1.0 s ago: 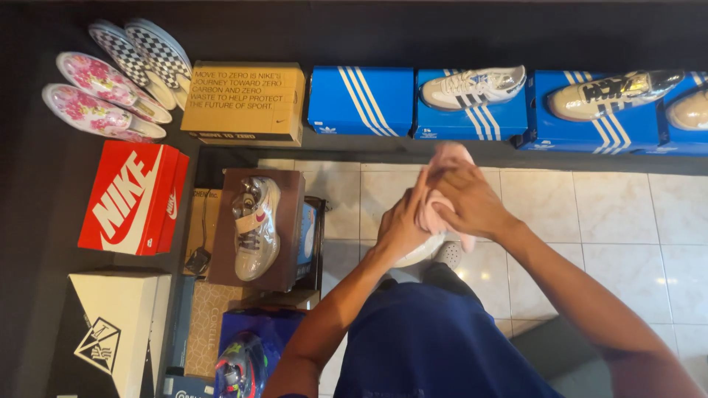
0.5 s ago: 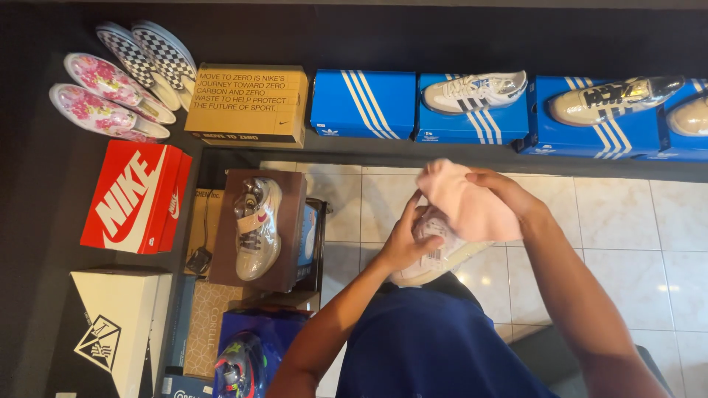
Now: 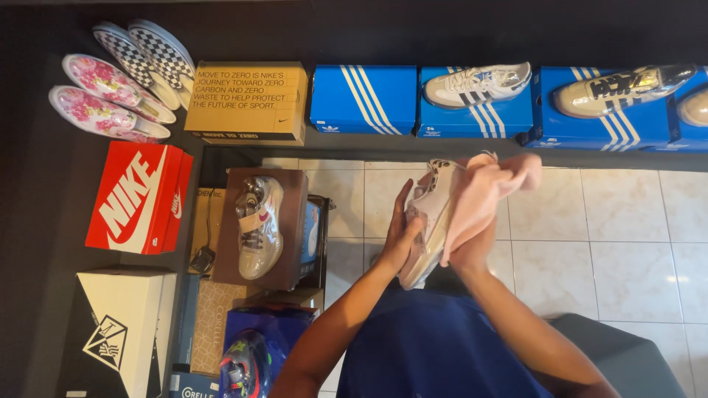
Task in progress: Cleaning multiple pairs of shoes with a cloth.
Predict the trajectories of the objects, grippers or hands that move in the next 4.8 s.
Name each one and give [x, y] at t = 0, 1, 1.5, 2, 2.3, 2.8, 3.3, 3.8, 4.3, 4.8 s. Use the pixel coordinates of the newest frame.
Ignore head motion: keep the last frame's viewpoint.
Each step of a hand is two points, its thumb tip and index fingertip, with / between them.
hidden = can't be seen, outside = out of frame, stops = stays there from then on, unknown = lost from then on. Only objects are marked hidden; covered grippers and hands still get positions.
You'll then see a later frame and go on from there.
white sneaker with patterned heel: [431, 223] [431, 211] [428, 224] [423, 198] [429, 191] [431, 233] [435, 228] [368, 154] [334, 106] [334, 104]
pink cloth: [482, 197] [436, 249] [438, 210] [434, 207] [417, 241] [448, 193] [443, 218] [420, 182] [445, 187] [368, 179]
left hand: [417, 219]/[407, 179] [407, 206]/[412, 186] [415, 198]/[415, 181] [411, 199]/[394, 175] [410, 192]/[405, 170] [416, 218]/[420, 199] [422, 214]/[417, 203] [383, 173]/[364, 130] [337, 106]/[338, 81] [319, 133]/[314, 88]
right hand: [480, 193]/[463, 179] [478, 229]/[451, 227] [441, 210]/[450, 166] [433, 207]/[458, 173] [417, 256]/[418, 209] [450, 177]/[449, 180] [456, 212]/[457, 198] [449, 189]/[443, 178] [465, 185]/[459, 175] [377, 163]/[374, 166]

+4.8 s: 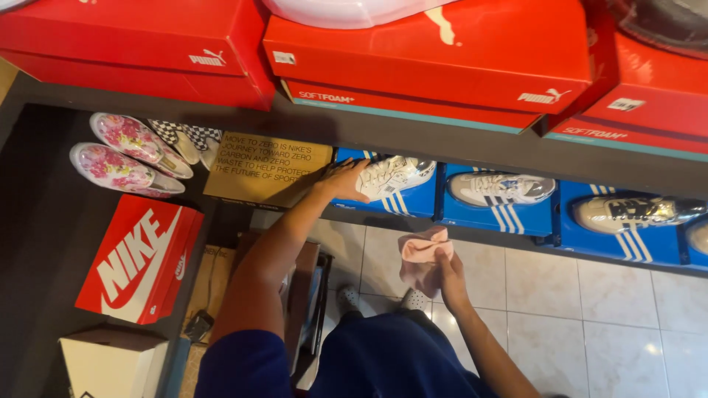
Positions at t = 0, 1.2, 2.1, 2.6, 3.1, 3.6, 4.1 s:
white sneaker with patterned heel: [389, 178] [408, 172] stops
pink cloth: [425, 260] [305, 155] [273, 173] [258, 181] [299, 189] [287, 161] [409, 252]
left hand: [372, 204]/[369, 160] [345, 282]/[332, 265] [325, 317]/[327, 300] [325, 305]/[326, 287] [348, 304]/[355, 290] [327, 273]/[326, 263] [314, 204]/[314, 200]
right hand: [436, 245]/[431, 246] [289, 192]/[279, 164] [262, 202]/[259, 177] [250, 216]/[248, 189] [282, 224]/[289, 191] [280, 190]/[279, 170] [412, 249]/[416, 245]

